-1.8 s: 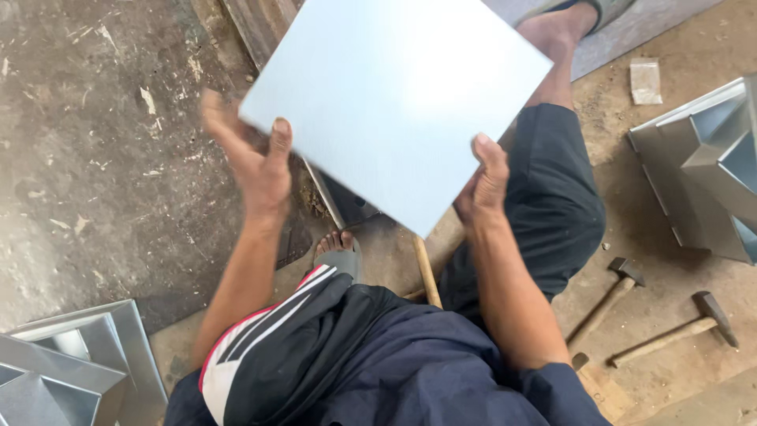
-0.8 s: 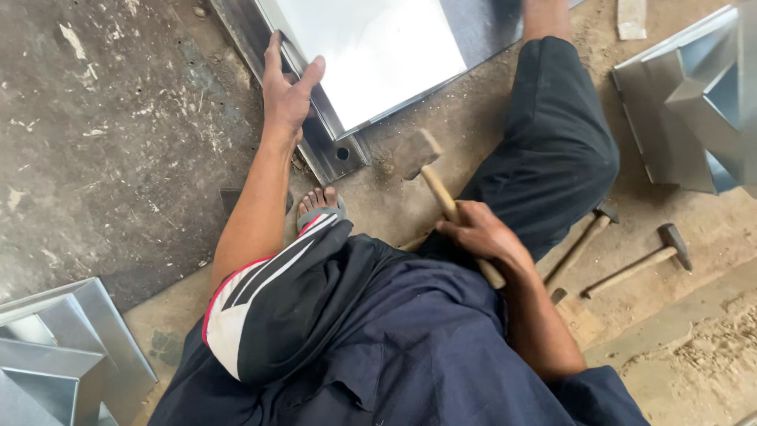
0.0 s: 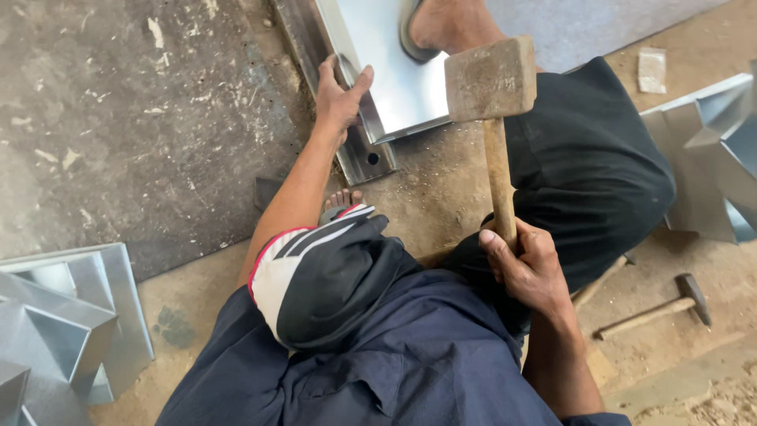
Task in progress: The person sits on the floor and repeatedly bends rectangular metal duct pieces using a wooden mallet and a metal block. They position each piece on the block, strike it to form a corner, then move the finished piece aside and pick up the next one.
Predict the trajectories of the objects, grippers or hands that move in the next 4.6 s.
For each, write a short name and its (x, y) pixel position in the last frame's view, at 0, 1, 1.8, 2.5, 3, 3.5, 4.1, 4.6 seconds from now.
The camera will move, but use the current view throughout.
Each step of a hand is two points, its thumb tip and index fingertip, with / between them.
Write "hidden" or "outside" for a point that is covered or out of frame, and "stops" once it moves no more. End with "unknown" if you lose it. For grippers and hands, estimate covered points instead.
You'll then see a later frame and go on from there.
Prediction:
wooden mallet: (494, 124) (424, 102) (426, 118) (399, 63) outside outside outside outside
dark metal block: (267, 193) (274, 194) (357, 122) (343, 79) (328, 34) (319, 3) (334, 36) (336, 52)
left hand: (372, 70)/(334, 50) (289, 202)/(254, 188) (359, 120)/(343, 104) (345, 76)/(328, 62) (330, 23)/(316, 11) outside (335, 20)/(323, 12) (332, 38)/(318, 27)
right hand: (483, 233)/(487, 243) (444, 199)/(451, 221) (452, 209)/(448, 235) (432, 163)/(433, 192) (412, 101)/(417, 133) (402, 51)/(409, 92) (409, 84)/(416, 121) (423, 99)/(423, 135)

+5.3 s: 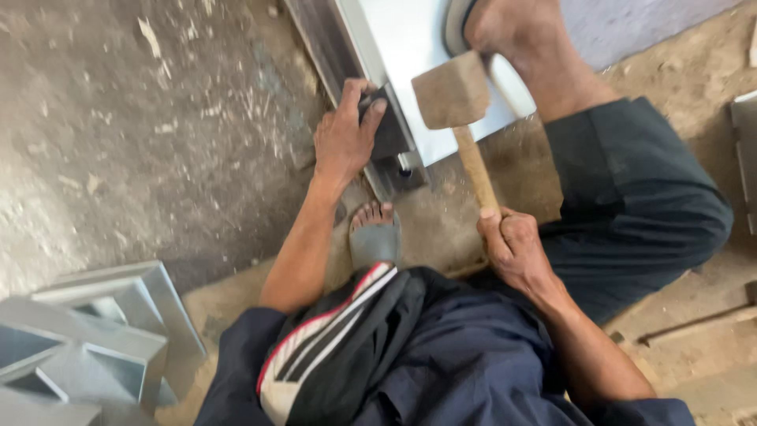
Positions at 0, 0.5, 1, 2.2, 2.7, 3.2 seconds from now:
square sheet-metal tray: (426, 53) (426, 53) (426, 53) (586, 82) outside outside
wooden mallet: (464, 133) (505, 174) (464, 192) (456, 211) stops
dark metal block: (387, 123) (368, 164) (315, 196) stops
left hand: (382, 103)/(369, 87) (358, 156)/(347, 143) (362, 126)/(344, 107) (489, 193)/(520, 190) (576, 222)/(644, 223) (522, 233)/(578, 215)
right hand: (482, 207)/(488, 238) (507, 253)/(525, 284) (473, 233)/(495, 238) (741, 263)/(641, 190) outside outside

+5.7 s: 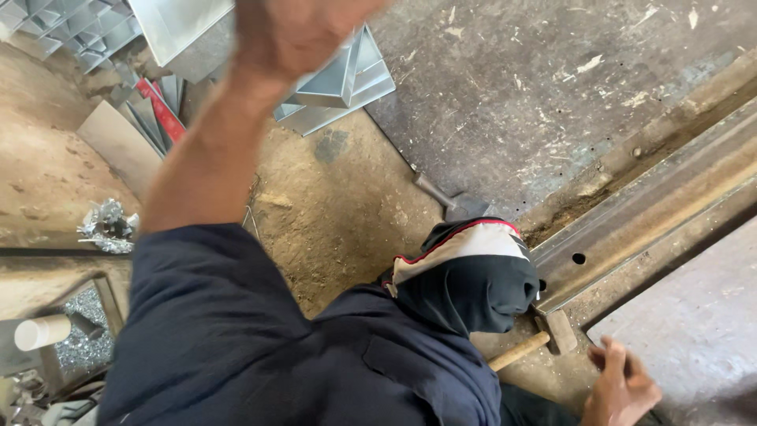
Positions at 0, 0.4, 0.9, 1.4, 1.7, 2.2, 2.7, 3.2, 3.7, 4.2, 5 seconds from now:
square sheet-metal tray: hidden (754, 228) (725, 311) (694, 308) (695, 322) (700, 324) (694, 309) (688, 312) stops
wooden mallet: (538, 340) (538, 340) (538, 340) (525, 353) (547, 389) outside outside (609, 361) (593, 396) (565, 376) (636, 316)
dark metal block: (464, 206) (464, 206) (464, 206) (464, 206) (464, 206) (464, 206) (464, 206) (432, 209) (456, 228) (510, 282) (566, 250)
left hand: (391, 31)/(390, 22) (647, 139)/(658, 135) (620, 259)/(625, 261) (597, 274)/(593, 237) (615, 289)/(619, 245) (632, 290)/(626, 263) (606, 271)/(605, 243) (466, 233)/(482, 201) (511, 242)/(513, 227) (582, 289)/(584, 267) (640, 248)/(637, 229)
right hand: (613, 345)/(601, 345) (625, 344)/(596, 296) (695, 393)/(695, 394) (499, 349)/(493, 370) (503, 389)/(503, 399) outside outside (555, 385)/(526, 379) (535, 410)/(513, 414) (524, 412)/(499, 411) (581, 365)/(550, 372)

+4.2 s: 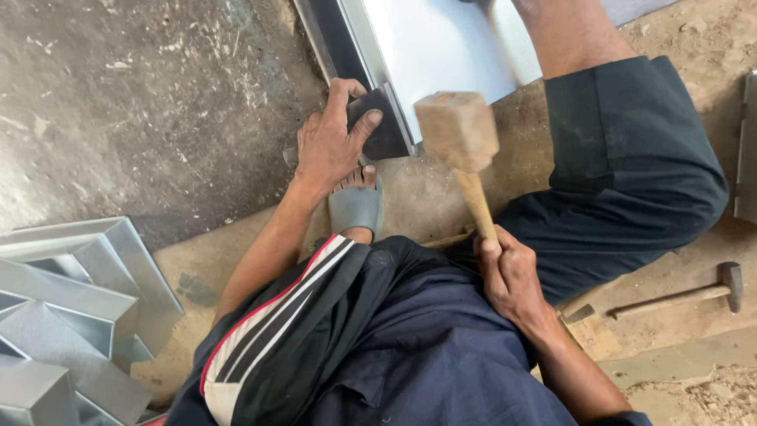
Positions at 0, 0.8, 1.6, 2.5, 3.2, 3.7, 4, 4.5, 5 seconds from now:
square sheet-metal tray: (438, 53) (438, 53) (438, 53) (438, 53) (438, 53) (438, 53) (438, 53) (438, 32) (463, 55)
wooden mallet: (467, 172) (427, 59) outside (413, 21) (448, 120) (475, 152) (480, 185) (466, 187) (466, 187)
dark metal block: (381, 124) (341, 24) outside (342, 19) (379, 104) (380, 122) (293, 170) hidden hidden
left hand: (379, 111)/(356, 90) (344, 9)/outside outside outside (373, 86)/(353, 63) (364, 110)/(351, 92) (286, 160)/(267, 142) (394, 10)/(378, 20) (422, 29)/outside
right hand: (487, 232)/(479, 250) (461, 148)/(460, 180) (441, 34)/(445, 79) (452, 110)/(461, 149) (475, 194)/(482, 220) (492, 224)/(498, 247) (476, 240)/(489, 268) (547, 250)/(558, 248) (597, 271)/(619, 246)

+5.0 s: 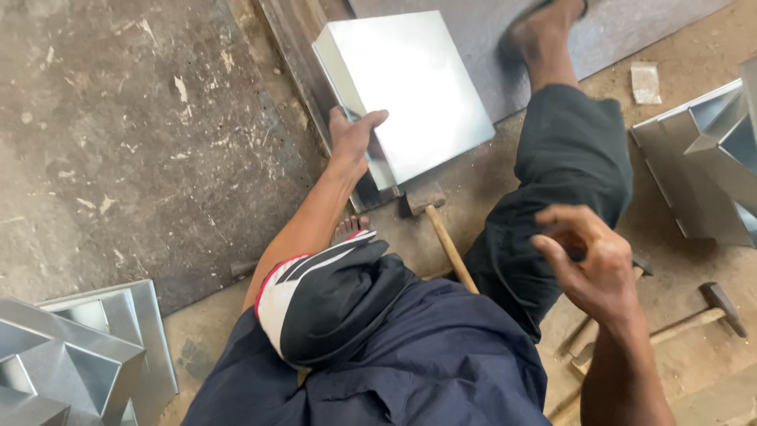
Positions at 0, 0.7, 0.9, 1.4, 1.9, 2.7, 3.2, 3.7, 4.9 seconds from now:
square sheet-metal tray: (405, 95) (418, 59) (407, 60) (407, 81) (408, 84) (398, 100) stops
wooden mallet: (435, 219) (435, 219) (435, 219) (440, 214) (510, 181) (497, 135) (449, 137) (437, 153) (412, 142)
dark metal block: hidden hidden (337, 218) (337, 218) hidden hidden (299, 246) (310, 223) (358, 132)
left hand: (388, 109)/(360, 95) (297, 79)/(215, 53) (357, 114)/(333, 102) (369, 132)/(342, 123) (375, 121)/(367, 119) (368, 127)/(347, 121) (307, 255)/(280, 234) (310, 211)/(314, 209) (359, 131)/(343, 118)
right hand: (542, 240)/(551, 218) (483, 116)/(477, 111) (454, 109)/(435, 115) (427, 241)/(445, 243) (477, 226)/(484, 220) (489, 229)/(485, 238) (461, 214)/(467, 227) (456, 222)/(460, 232) (446, 206)/(449, 234)

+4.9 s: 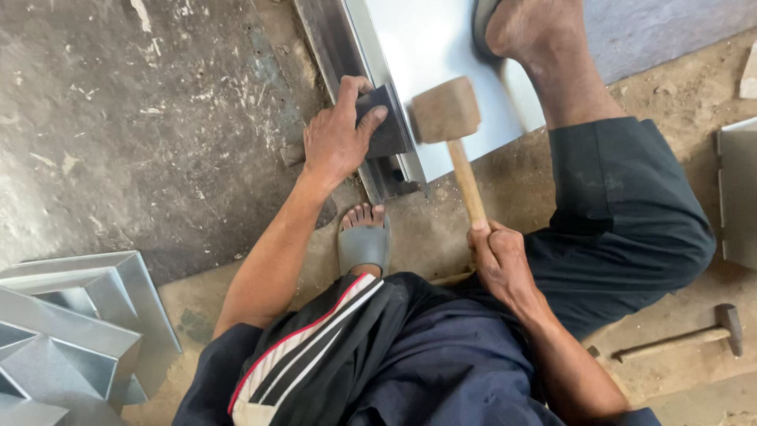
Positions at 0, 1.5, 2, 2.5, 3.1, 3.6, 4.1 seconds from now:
square sheet-metal tray: (444, 65) (444, 65) (444, 65) (444, 65) (444, 65) (444, 65) (457, 74)
wooden mallet: (457, 148) outside (442, 79) (450, 159) (504, 187) (462, 213) (463, 226)
dark metal block: (386, 122) (349, 18) (369, 75) (395, 141) (389, 167) (293, 255) hidden
left hand: (384, 110)/(364, 87) outside (365, 53)/(350, 33) (390, 119)/(373, 96) (373, 157)/(359, 136) (307, 187)/(292, 169) (411, 83)/(396, 90)
right hand: (481, 221)/(478, 250) (446, 76)/(454, 108) (462, 167)/(473, 197) (482, 226)/(494, 254) (502, 263)/(510, 291) (459, 255)/(483, 274) (605, 341)/(594, 336)

